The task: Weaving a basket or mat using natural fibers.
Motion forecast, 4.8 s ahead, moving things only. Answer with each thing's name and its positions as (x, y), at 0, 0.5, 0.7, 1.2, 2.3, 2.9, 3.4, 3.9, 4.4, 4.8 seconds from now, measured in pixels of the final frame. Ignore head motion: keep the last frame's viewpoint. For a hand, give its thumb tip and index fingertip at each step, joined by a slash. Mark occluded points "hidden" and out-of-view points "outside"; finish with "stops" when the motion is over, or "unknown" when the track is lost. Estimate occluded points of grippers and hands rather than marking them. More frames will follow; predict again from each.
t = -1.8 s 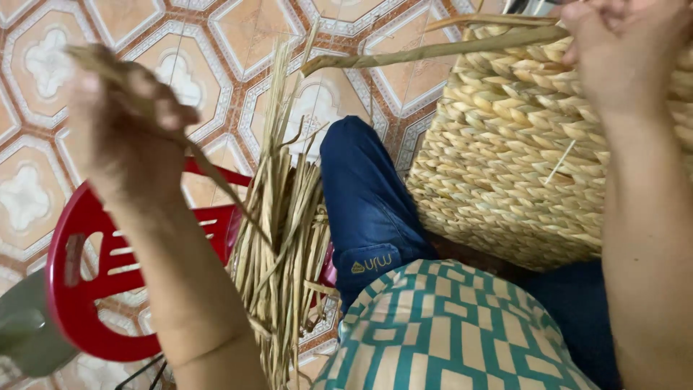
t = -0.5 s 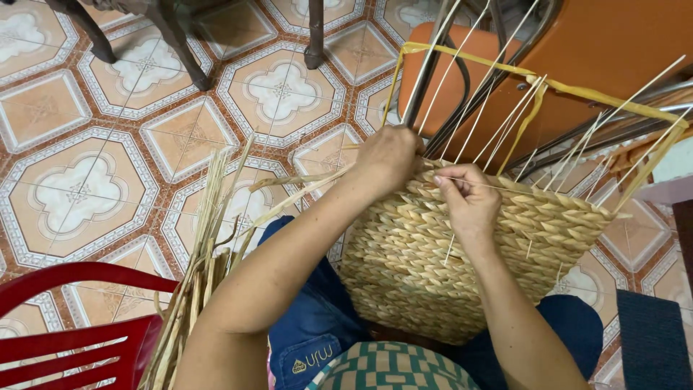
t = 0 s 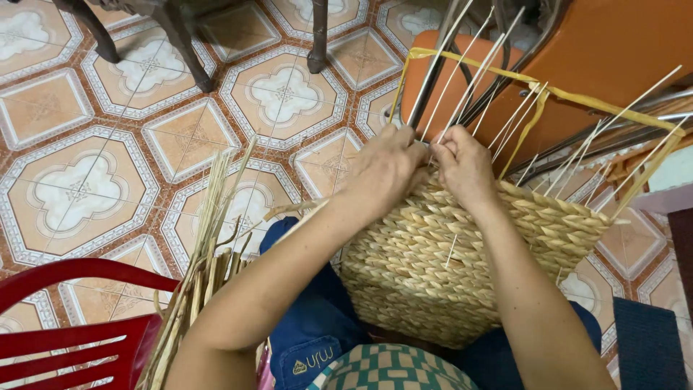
long dried fiber strand: (316, 209) (336, 192) (344, 185) (471, 49) hidden (308, 131) (378, 45) (276, 178) (269, 187) (293, 185)
dried fiber strand with a hooked tip: (290, 208) hidden hidden hidden (298, 143) (304, 108) (320, 113) (309, 178) (306, 166) (303, 156)
left hand: (418, 175)/(416, 159) (401, 161)/(395, 147) (385, 146)/(376, 137) (418, 154)/(415, 149) (378, 152)/(377, 138) (393, 141)/(399, 145) (408, 145)/(400, 134) (389, 140)/(397, 122) (374, 156)/(357, 157) (376, 158)/(378, 142)
right hand: (433, 145)/(436, 148) (419, 164)/(418, 155) (407, 164)/(407, 158) (428, 152)/(428, 147) (409, 157)/(404, 144) (406, 145)/(407, 142) (417, 146)/(415, 140) (402, 145)/(396, 144) (401, 144)/(402, 140) (421, 129)/(415, 127)

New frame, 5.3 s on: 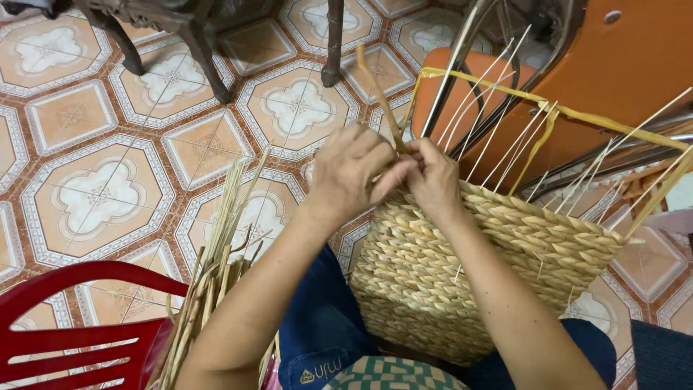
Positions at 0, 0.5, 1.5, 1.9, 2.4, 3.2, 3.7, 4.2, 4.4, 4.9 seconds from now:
woven basket on a wire frame: (484, 243) (487, 237) (487, 238) (483, 244) (487, 239) (485, 243) (482, 238) (491, 245) (492, 242) (501, 239)
long dried fiber strand: (338, 190) (367, 183) (358, 203) (382, 182) (298, 187) (292, 190) (390, 114) (436, 114) (444, 124) (501, 255)
dried fiber strand with a hooked tip: (382, 100) (416, 93) (344, 153) (351, 146) (341, 124) (340, 126) (344, 133) (354, 129) (349, 125) (392, 138)
left hand: (406, 165)/(390, 153) (388, 150)/(389, 147) (334, 149)/(345, 153) (385, 214)/(376, 204) (380, 196)/(366, 170) (379, 168)/(378, 165) (391, 158)/(398, 155) (405, 159)/(411, 160) (402, 158)/(407, 157) (398, 166)/(409, 140)
right hand: (406, 153)/(407, 151) (406, 144)/(409, 140) (399, 148)/(402, 146) (389, 144)/(391, 147) (376, 147)/(375, 147) (380, 152)/(379, 146) (397, 144)/(392, 137) (423, 154)/(428, 135) (419, 159)/(416, 151) (471, 250)/(471, 253)

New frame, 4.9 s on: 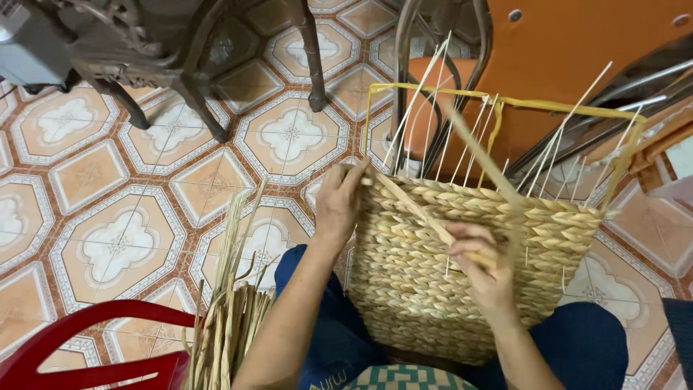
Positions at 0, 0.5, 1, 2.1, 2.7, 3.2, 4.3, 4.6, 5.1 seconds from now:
long dried fiber strand: (476, 251) (391, 278) (391, 276) (422, 152) (513, 217) (537, 194) (442, 192) (551, 246) (528, 266)
dried fiber strand with a hooked tip: (353, 157) (398, 162) (450, 169) (422, 189) (414, 195) (408, 200) (423, 169) hidden hidden
left hand: (361, 182)/(363, 157) (368, 171)/(365, 167) (376, 169)/(377, 163) (390, 171)/(381, 168) (392, 167)/(388, 173) (391, 177)/(391, 173) (405, 173)/(404, 170) (402, 167)/(400, 168) (414, 171)/(413, 168)
right hand: (447, 251)/(446, 254) (411, 198)/(404, 182) (387, 187)/(387, 173) (431, 173)/(431, 165) (434, 172)/(415, 168) (471, 180)/(479, 148) (436, 173)/(432, 155) (413, 174)/(412, 165) (431, 189)/(442, 190)

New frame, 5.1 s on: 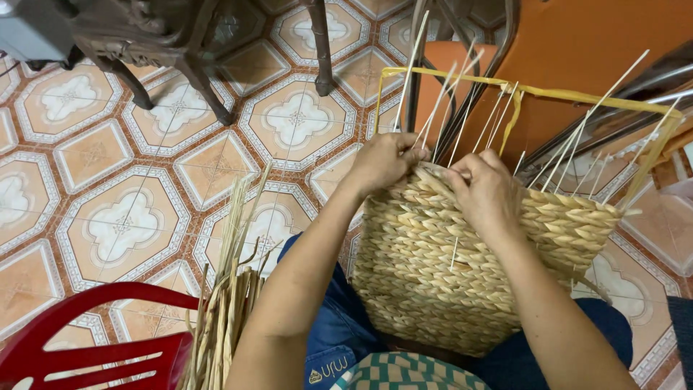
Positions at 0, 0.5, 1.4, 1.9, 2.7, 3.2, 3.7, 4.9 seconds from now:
woven basket on a wire frame: (479, 222) (465, 221) (458, 217) (469, 226) (489, 230) (490, 222) (455, 225) (455, 232)
long dried fiber strand: (541, 258) (499, 237) (433, 189) (443, 192) (528, 250) (536, 247) (451, 205) (435, 217)
left hand: (428, 157)/(427, 154) (370, 141)/(362, 125) (377, 139)/(389, 140) (383, 140)/(390, 138) (386, 134)/(394, 136) (383, 135)/(392, 143) (375, 159)/(376, 150) (274, 244)/(271, 244)
right hand: (444, 176)/(456, 177) (451, 173)/(460, 177) (455, 166)/(465, 174) (457, 165)/(468, 169) (455, 166)/(466, 166) (457, 167)/(467, 168) (471, 179)/(475, 181) (462, 187)/(465, 178)

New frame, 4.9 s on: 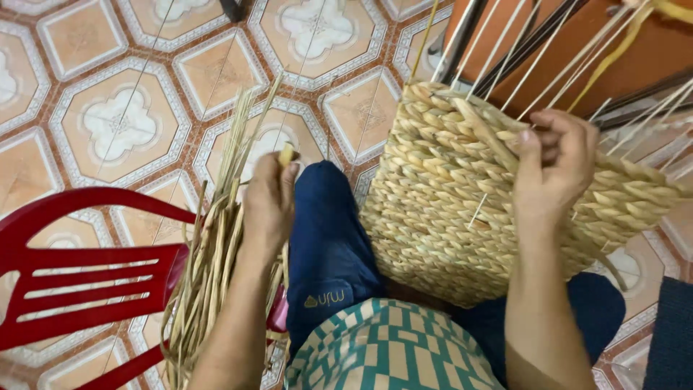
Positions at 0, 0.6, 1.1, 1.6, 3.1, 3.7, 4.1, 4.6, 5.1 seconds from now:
woven basket on a wire frame: (509, 184) (524, 181) (515, 177) (505, 179) (517, 181) stops
long dried fiber strand: (509, 160) (543, 184) (543, 184) (543, 184) (649, 246) (512, 221) (520, 228) (527, 124) outside
pale dried fiber strand: (286, 163) (504, 208) hidden hidden (673, 47) (652, 159) (657, 224) outside (631, 196)
left hand: (292, 161)/(288, 160) (486, 184)/(482, 161) (465, 96)/(464, 88) (464, 96)/(458, 89) (487, 87)/(479, 78) (490, 89)/(482, 91) (502, 81)/(499, 88) (508, 93)/(512, 94) (500, 96)/(488, 90)
right hand: (529, 132)/(539, 121) (657, 209)/(643, 197) unknown

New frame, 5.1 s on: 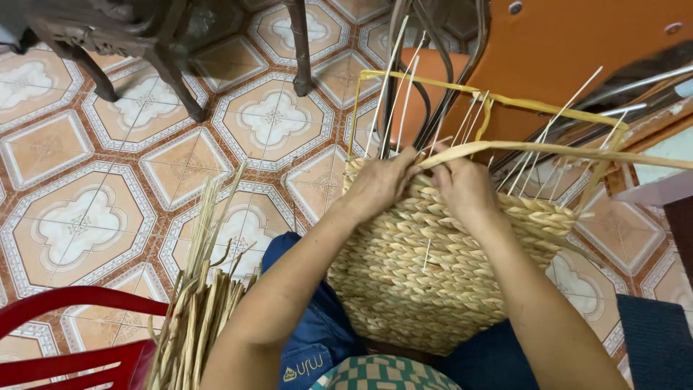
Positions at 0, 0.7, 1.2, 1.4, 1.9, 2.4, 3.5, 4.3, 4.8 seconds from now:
long dried fiber strand: (541, 148) (446, 179) (522, 258) (535, 276) (452, 193) (473, 272) (593, 216) (601, 179) (596, 279)
pale dried fiber strand: (536, 231) (457, 252) (465, 264) (431, 203) (533, 125) (467, 176) (472, 196) (486, 265) (488, 261)
left hand: (418, 167)/(409, 163) (419, 170)/(426, 166) (430, 162)/(428, 156) (421, 155)/(424, 148) (439, 163)/(432, 161) (440, 172)/(435, 171) (460, 182)/(457, 177) (446, 168)/(449, 169) (461, 167)/(460, 170)
right hand: (438, 169)/(434, 153) (436, 190)/(440, 167) (437, 198)/(449, 189) (438, 222)/(444, 220) (457, 174)/(456, 167) (469, 184)/(472, 168) (487, 180)/(490, 167) (480, 187)/(488, 165) (494, 198)/(509, 201)

